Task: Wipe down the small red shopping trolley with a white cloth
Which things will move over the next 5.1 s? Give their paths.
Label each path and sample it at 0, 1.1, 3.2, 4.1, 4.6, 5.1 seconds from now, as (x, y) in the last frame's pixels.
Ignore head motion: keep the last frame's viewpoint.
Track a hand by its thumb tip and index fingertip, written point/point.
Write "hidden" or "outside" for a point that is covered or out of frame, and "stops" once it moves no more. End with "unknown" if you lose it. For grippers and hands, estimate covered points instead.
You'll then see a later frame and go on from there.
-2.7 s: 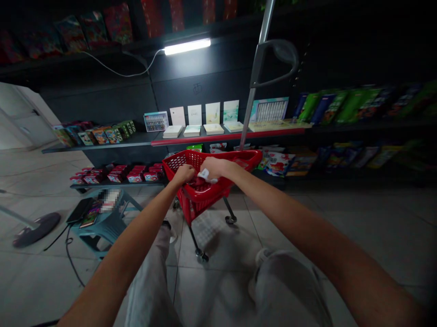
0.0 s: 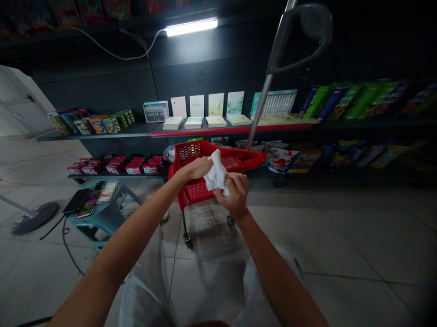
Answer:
small red shopping trolley: (201, 178) (204, 173) (210, 168) (200, 172) (202, 170) (206, 165)
white cloth: (216, 174) (252, 162) (195, 170) (233, 171) (245, 177) (216, 173)
left hand: (217, 157)/(214, 169) (177, 148)/(177, 153) (180, 162)/(180, 164) (158, 158)/(157, 160) (161, 156)/(160, 156) (176, 159)/(174, 161)
right hand: (217, 186)/(217, 183) (260, 171)/(259, 164) (201, 180)/(196, 173) (237, 176)/(235, 172) (250, 179)/(256, 171) (212, 176)/(216, 172)

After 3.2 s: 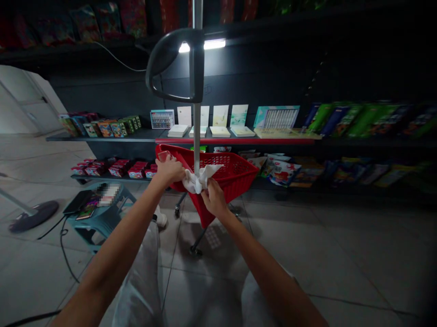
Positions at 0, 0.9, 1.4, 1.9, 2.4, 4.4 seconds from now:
small red shopping trolley: (213, 178) (203, 181) (205, 179) (209, 175) (212, 175) (214, 176)
white cloth: (198, 179) (235, 181) (247, 188) (218, 183) (191, 188) hidden
left hand: (184, 170)/(184, 171) (162, 165)/(161, 167) (166, 163)/(164, 163) (179, 167)/(178, 169) (181, 167)/(179, 169) (176, 165)/(175, 167)
right hand: (203, 189)/(199, 182) (239, 187)/(237, 182) (252, 191)/(258, 183) (214, 185)/(218, 181) (188, 195)/(182, 187) unknown

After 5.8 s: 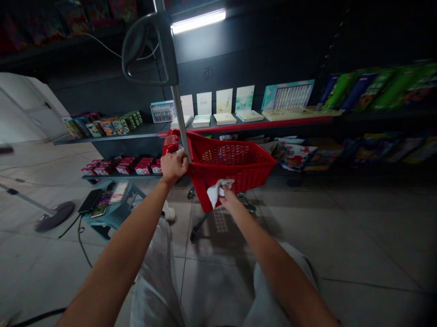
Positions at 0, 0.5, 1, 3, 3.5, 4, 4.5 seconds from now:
small red shopping trolley: (223, 169) (221, 170) (225, 168) (218, 171) (217, 172) stops
white cloth: (218, 191) (252, 176) (204, 203) hidden (248, 189) (259, 180) (250, 172)
left hand: (184, 158)/(182, 159) (176, 159)/(177, 159) (217, 173)/(216, 168) (212, 172)/(200, 173) (211, 174)/(197, 174) (211, 173)/(197, 174) (209, 177)/(196, 174)
right hand: (220, 186)/(221, 184) (255, 172)/(256, 172) (207, 194)/(209, 191) unknown

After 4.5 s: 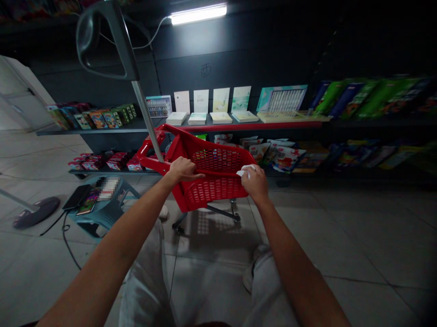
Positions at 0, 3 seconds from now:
white cloth: (243, 173) (244, 183)
left hand: (203, 176)/(190, 172) (190, 176)/(177, 168)
right hand: (245, 172)/(241, 170) (251, 184)/(245, 181)

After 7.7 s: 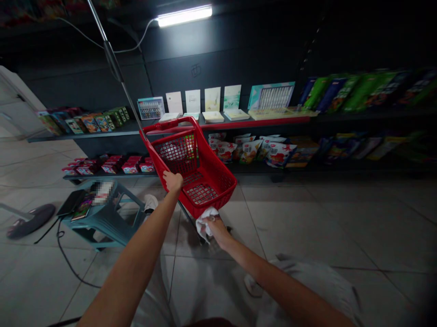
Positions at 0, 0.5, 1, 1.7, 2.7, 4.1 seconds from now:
small red shopping trolley: (194, 173) (192, 172) (193, 173) (193, 175) (198, 184) (201, 191)
white cloth: hidden hidden hidden (240, 175) (228, 177) (240, 182)
left hand: (175, 176)/(168, 172) (174, 176)/(168, 172) (175, 177)/(168, 173) (174, 180)/(168, 175) (177, 186)/(174, 180) (175, 180)/(179, 174)

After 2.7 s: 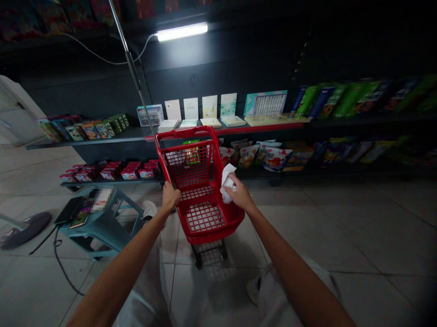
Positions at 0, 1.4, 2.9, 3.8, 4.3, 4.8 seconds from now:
white cloth: (227, 183) (239, 187) (231, 195) (227, 241) (231, 221) (235, 201)
left hand: (177, 191)/(174, 186) (175, 186)/(179, 180) (172, 186)/(175, 179) stops
right hand: (226, 187)/(226, 175) (235, 188)/(237, 184) (229, 195)/(227, 192) (223, 239)/(220, 239) unknown

